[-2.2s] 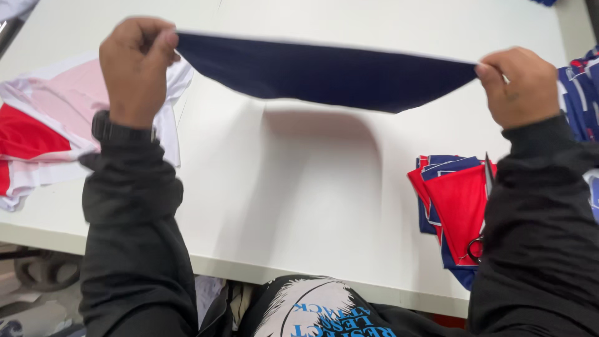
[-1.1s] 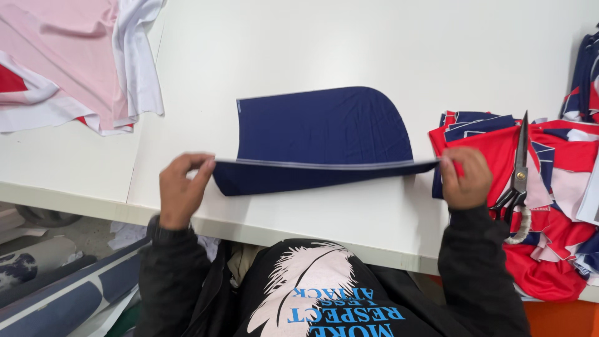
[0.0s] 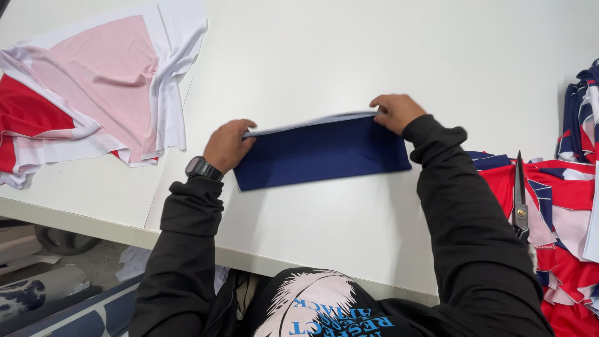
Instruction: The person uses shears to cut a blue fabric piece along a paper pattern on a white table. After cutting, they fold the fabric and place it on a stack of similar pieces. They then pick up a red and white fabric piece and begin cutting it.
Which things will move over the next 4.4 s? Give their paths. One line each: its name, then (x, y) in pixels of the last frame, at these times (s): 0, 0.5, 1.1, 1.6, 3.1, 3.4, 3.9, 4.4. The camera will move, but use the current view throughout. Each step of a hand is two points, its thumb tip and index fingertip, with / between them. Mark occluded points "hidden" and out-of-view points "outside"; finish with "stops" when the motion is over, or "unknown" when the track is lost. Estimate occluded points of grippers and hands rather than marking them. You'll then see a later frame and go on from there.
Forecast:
navy blue fabric piece: (321, 152) (316, 131) (327, 140) (323, 148) (589, 193) (523, 221) stops
large black shears: (520, 213) (520, 213) (520, 213) (520, 213) (520, 213) (514, 232) (503, 262) (492, 292)
left hand: (254, 138)/(253, 129) (275, 207)/(272, 197) (250, 163)/(242, 164) (284, 120)/(290, 125) (549, 144)/(565, 138) (433, 212)/(454, 195) (444, 226)/(468, 210) (430, 219)/(458, 203)
right hand: (376, 117)/(374, 108) (374, 145)/(375, 125) (288, 207)/(286, 205) (346, 174)/(343, 170) outside (502, 292)/(524, 286) (480, 267)/(513, 256) (462, 312)/(502, 310)

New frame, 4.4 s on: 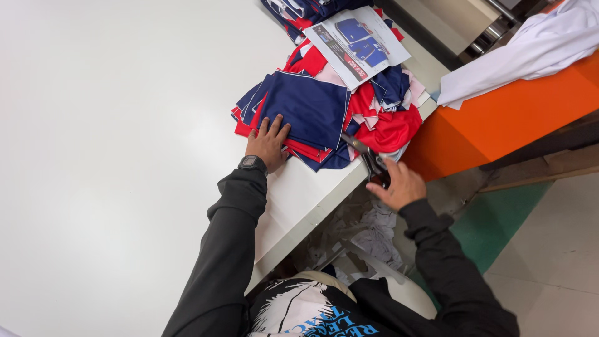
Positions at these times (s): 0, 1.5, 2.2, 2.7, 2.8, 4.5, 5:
large black shears: (365, 154) (183, 221) (250, 137) (243, 99) (213, 103) hidden (250, 134)
red and white fabric piece: outside outside outside outside outside (83, 224) (149, 197)
left hand: (288, 153)/(289, 123) (153, 242)/(168, 224) (261, 200)/(245, 176) (138, 319)/(116, 327) (116, 325)/(111, 328) (147, 319)/(118, 315) outside
right hand: (367, 187)/(384, 157) (211, 277)/(212, 266) (254, 192)/(259, 181) (257, 138)/(264, 125) (232, 135)/(237, 122) (272, 31)/(277, 20) (261, 173)/(262, 156)

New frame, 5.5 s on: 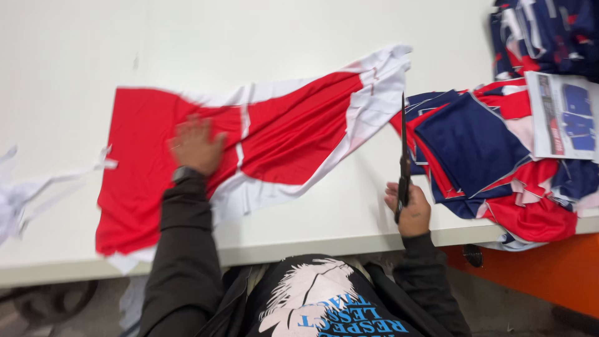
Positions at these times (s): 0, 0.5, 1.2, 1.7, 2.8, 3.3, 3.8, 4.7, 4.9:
large black shears: (404, 164) (335, 114) (317, 103) (324, 71) (379, 144) (383, 155) (376, 158) (359, 133) (358, 142)
red and white fabric piece: (243, 140) (115, 127) (130, 141) (204, 152) (191, 96) (186, 42) (189, 81) (187, 131) (180, 143)
left hand: (222, 136)/(203, 118) (234, 171)/(215, 148) (255, 218)/(244, 199) (238, 118)/(223, 97) (307, 27)/(305, 25) (334, 42)/(340, 29) (320, 34)/(315, 25) (162, 156)/(130, 150) (133, 156)/(101, 149)
right hand: (388, 194)/(397, 185) (334, 150)/(350, 130) (325, 136)/(338, 115) (325, 104)/(332, 100) (370, 167)/(383, 158) (373, 173)/(390, 167) (371, 170)/(388, 166) (366, 157)/(381, 142) (362, 172)/(379, 157)

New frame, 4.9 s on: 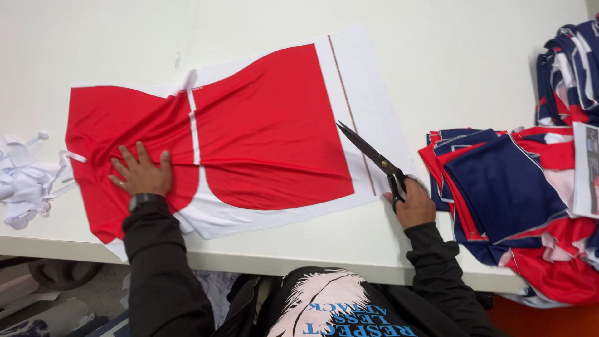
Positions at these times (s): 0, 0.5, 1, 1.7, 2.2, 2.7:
large black shears: (385, 165) (391, 245) (374, 275) (366, 259) (364, 249) (364, 248)
red and white fabric piece: (211, 145) (194, 152) (219, 164) stops
left hand: (166, 153)/(136, 143) (268, 211)/(247, 183) (317, 204)/(299, 173) (329, 208)/(317, 179) (332, 211)/(318, 181) (333, 211)/(318, 181)
right hand: (385, 195)/(404, 182) (385, 289)/(389, 281) (384, 315)/(379, 318) (365, 291)/(370, 301) (365, 280)/(368, 292) (366, 275)/(369, 292)

